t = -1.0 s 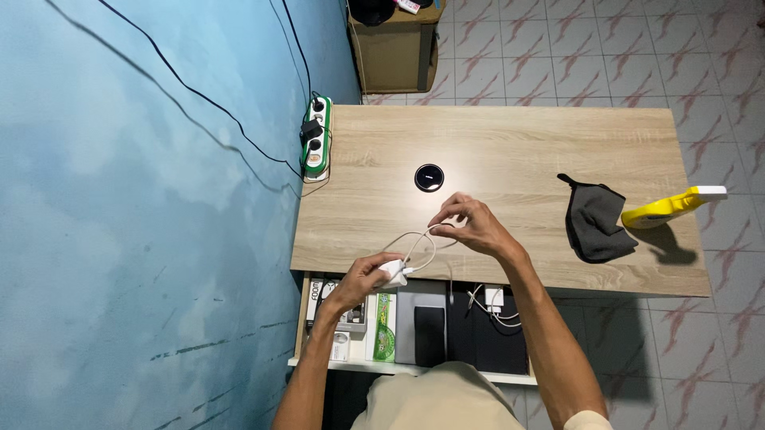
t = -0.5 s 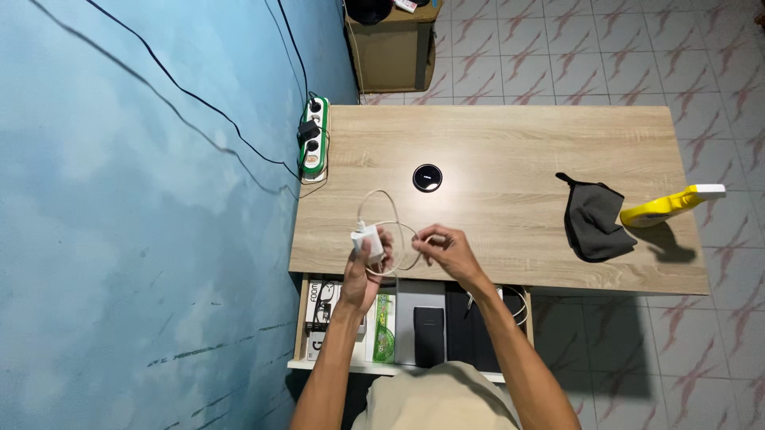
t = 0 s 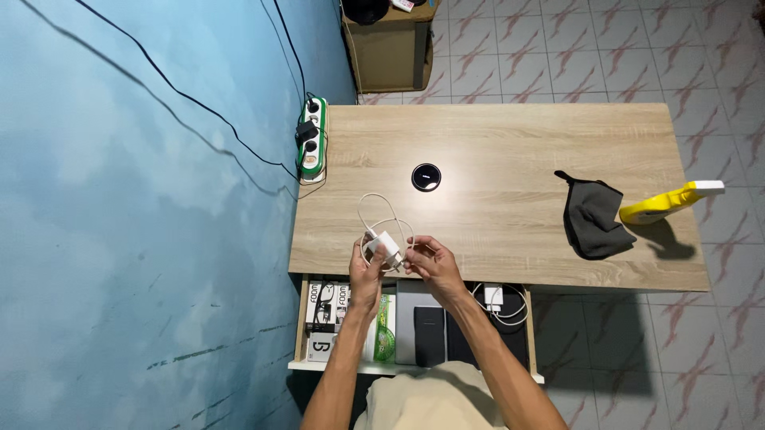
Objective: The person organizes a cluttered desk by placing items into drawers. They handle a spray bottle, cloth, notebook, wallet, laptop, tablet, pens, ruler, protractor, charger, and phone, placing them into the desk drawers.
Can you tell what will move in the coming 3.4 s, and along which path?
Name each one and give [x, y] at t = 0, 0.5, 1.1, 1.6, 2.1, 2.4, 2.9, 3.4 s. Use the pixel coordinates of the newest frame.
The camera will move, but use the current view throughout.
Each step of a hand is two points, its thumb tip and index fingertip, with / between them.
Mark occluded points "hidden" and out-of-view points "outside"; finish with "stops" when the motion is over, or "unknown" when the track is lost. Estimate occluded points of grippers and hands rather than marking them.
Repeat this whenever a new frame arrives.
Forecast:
white charger with cable: [385, 248] [398, 249] [433, 285] [436, 298] [437, 303] [447, 293] [455, 319] [499, 325]
left hand: [381, 246]/[376, 234] [378, 259]/[371, 250] [379, 261]/[381, 244] [403, 287]/[416, 270] [408, 286]/[420, 280] [417, 283]/[411, 269] [429, 323]/[434, 327] [463, 329]/[461, 310]
right hand: [410, 252]/[408, 241] [405, 260]/[405, 254] [443, 293]/[442, 295] [445, 306]/[449, 293] [446, 311]/[444, 300] [455, 296]/[456, 290] [462, 322]/[462, 322] [503, 327]/[504, 325]

